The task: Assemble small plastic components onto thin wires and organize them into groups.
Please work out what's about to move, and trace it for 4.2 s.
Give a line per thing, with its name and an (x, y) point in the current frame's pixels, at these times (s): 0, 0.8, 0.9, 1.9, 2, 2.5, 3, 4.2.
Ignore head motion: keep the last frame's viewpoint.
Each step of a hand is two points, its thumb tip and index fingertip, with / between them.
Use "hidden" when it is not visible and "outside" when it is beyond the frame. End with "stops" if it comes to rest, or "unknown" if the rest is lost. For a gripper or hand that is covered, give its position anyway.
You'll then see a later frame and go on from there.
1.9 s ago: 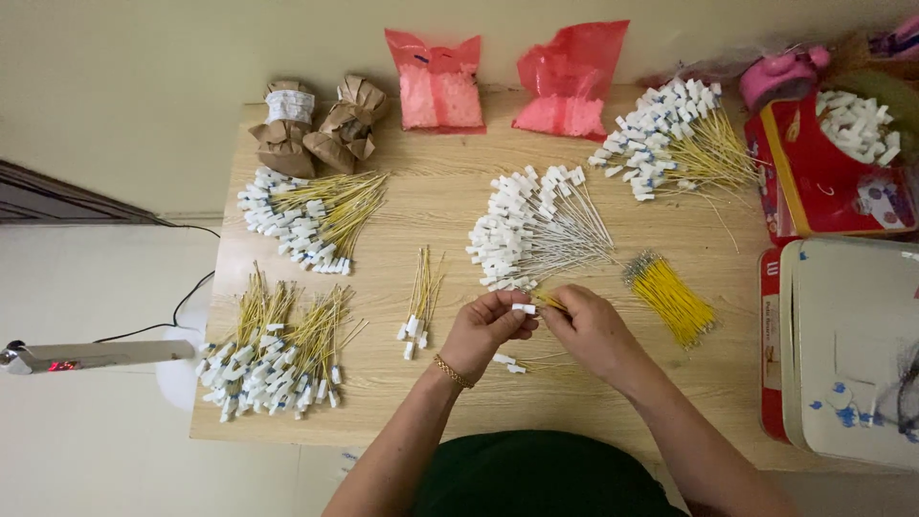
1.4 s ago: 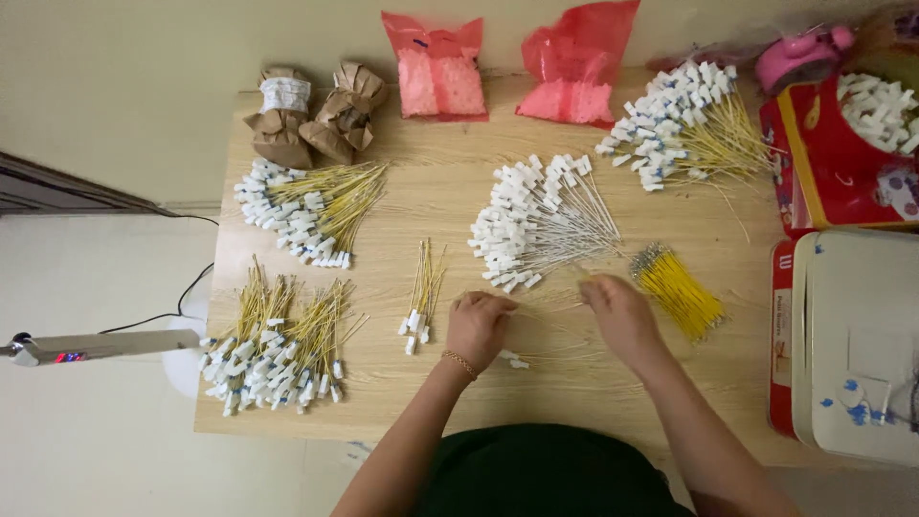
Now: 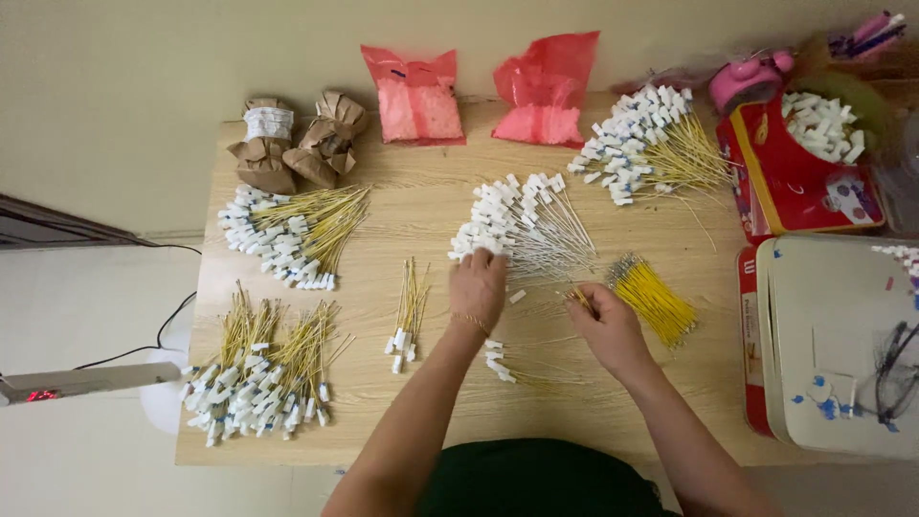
small bunch of yellow wires: (582, 300) (576, 303) (577, 300) (548, 307) (548, 307) (546, 306) (540, 314) (549, 309)
wire with white connector: hidden hidden hidden (508, 314) (510, 314) (513, 315) (509, 325) (497, 357)
left hand: (492, 269)/(495, 264) (499, 256)/(501, 261) (498, 255)/(499, 260) (488, 296)/(510, 298) (489, 297)/(512, 300) (496, 298)/(507, 301) (498, 318)/(499, 322) (513, 312)/(514, 300)
right hand: (568, 314)/(568, 312) (566, 308)/(563, 315) (569, 307)/(563, 314) (539, 316)/(539, 310) (539, 316)/(537, 311) (531, 315)/(531, 314) (533, 322)/(535, 325) (539, 317)/(537, 310)

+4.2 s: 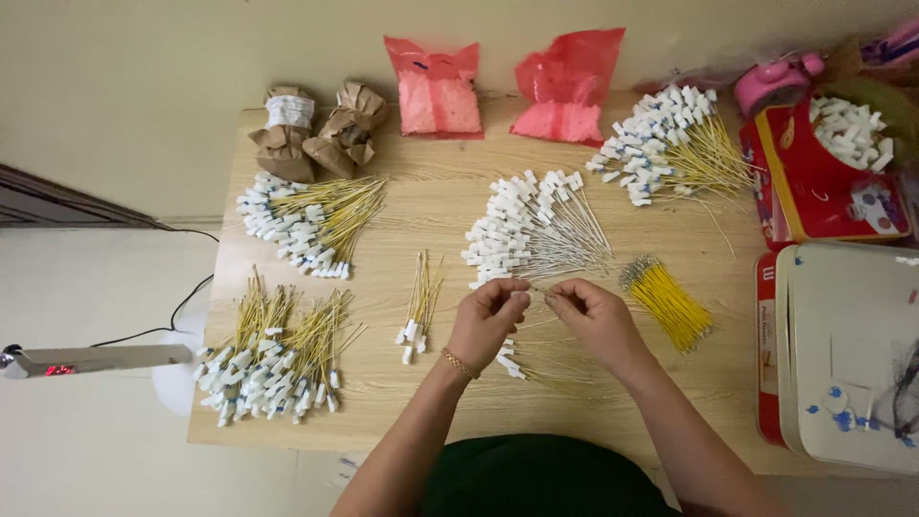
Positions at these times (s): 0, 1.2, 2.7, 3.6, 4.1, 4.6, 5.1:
small bunch of yellow wires: (563, 297) (569, 305) (597, 286) (568, 298) (561, 312) (560, 313) hidden
wire with white connector: hidden hidden hidden (528, 299) (523, 312) (524, 314) (514, 322)
left hand: (526, 299)/(527, 287) (517, 302)/(523, 294) (513, 295)/(514, 289) (526, 308)/(524, 293) (513, 309)/(517, 298) (517, 313)/(518, 302) (516, 328)/(511, 321)
right hand: (553, 304)/(551, 299) (554, 316)/(550, 309) (587, 285)/(586, 286) (552, 304)/(550, 300) (545, 321)/(549, 319) (547, 319)/(547, 320) (534, 324)/(538, 327)

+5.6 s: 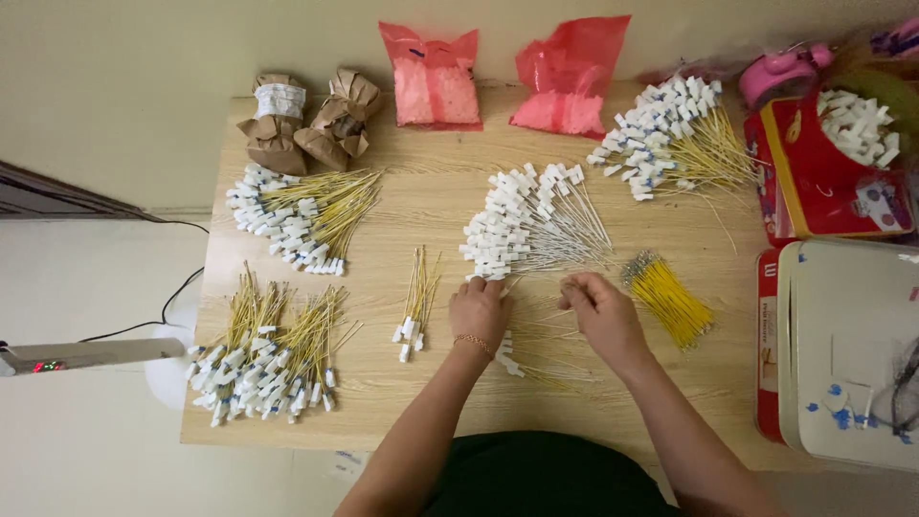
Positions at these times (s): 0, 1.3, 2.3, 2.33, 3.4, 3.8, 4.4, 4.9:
wire with white connector: (507, 290) (521, 308) (525, 315) (525, 315) (507, 336) hidden hidden hidden
left hand: (508, 299)/(500, 288) (509, 305)/(516, 288) (516, 309)/(518, 299) (516, 311)/(519, 300) (502, 289)/(503, 277) (508, 279)/(508, 276) (515, 304)/(521, 290) (511, 300)/(519, 291)
right hand: (571, 293)/(563, 281) (543, 319)/(545, 309) (541, 323)/(543, 319) (540, 324)/(543, 320) (567, 303)/(565, 299) (560, 315)/(560, 307) (548, 309)/(549, 308) (550, 313)/(550, 311)

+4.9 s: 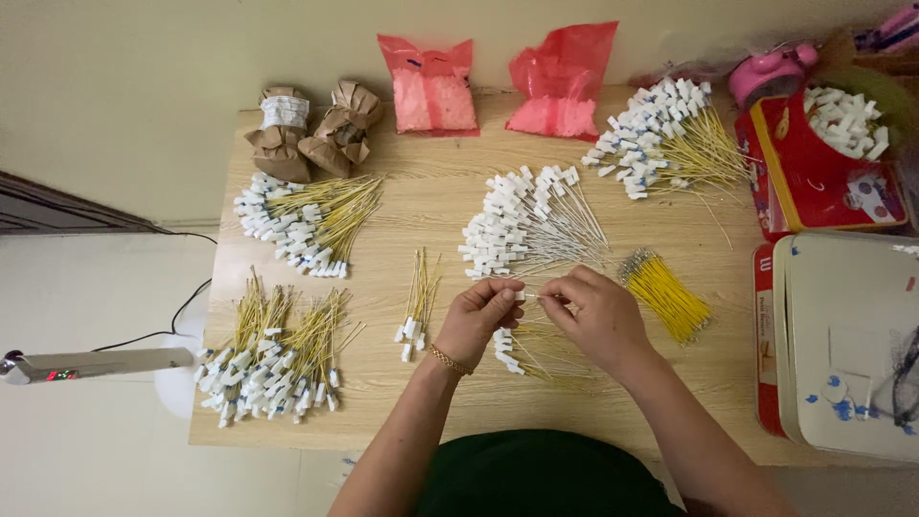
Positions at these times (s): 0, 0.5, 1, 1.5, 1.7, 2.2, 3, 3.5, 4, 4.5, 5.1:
wire with white connector: (521, 296) (525, 298) (523, 303) (524, 300) (518, 304) (497, 318) hidden hidden hidden hidden hidden
bunch of yellow wires with white connectors: hidden hidden hidden hidden hidden (517, 349) (523, 348) (522, 348) (540, 359) (515, 340) (398, 295)
left hand: (511, 293)/(518, 286) (512, 296)/(520, 288) (513, 299)/(520, 292) (516, 296)/(522, 291) (511, 300)/(515, 294) (489, 328)/(490, 310) (504, 331)/(512, 310) (501, 329)/(509, 311) (538, 374)/(533, 344) (500, 351)/(495, 346) (402, 300)/(385, 310)
right hand: (547, 303)/(547, 301) (547, 302)/(548, 302) (544, 305)/(540, 302) (533, 307)/(537, 306) (531, 306)/(533, 306) (525, 334)/(528, 330) (531, 356)/(533, 341) (535, 367)/(533, 316) (547, 351)/(551, 351) (561, 352)/(564, 334) (657, 282)/(662, 272)

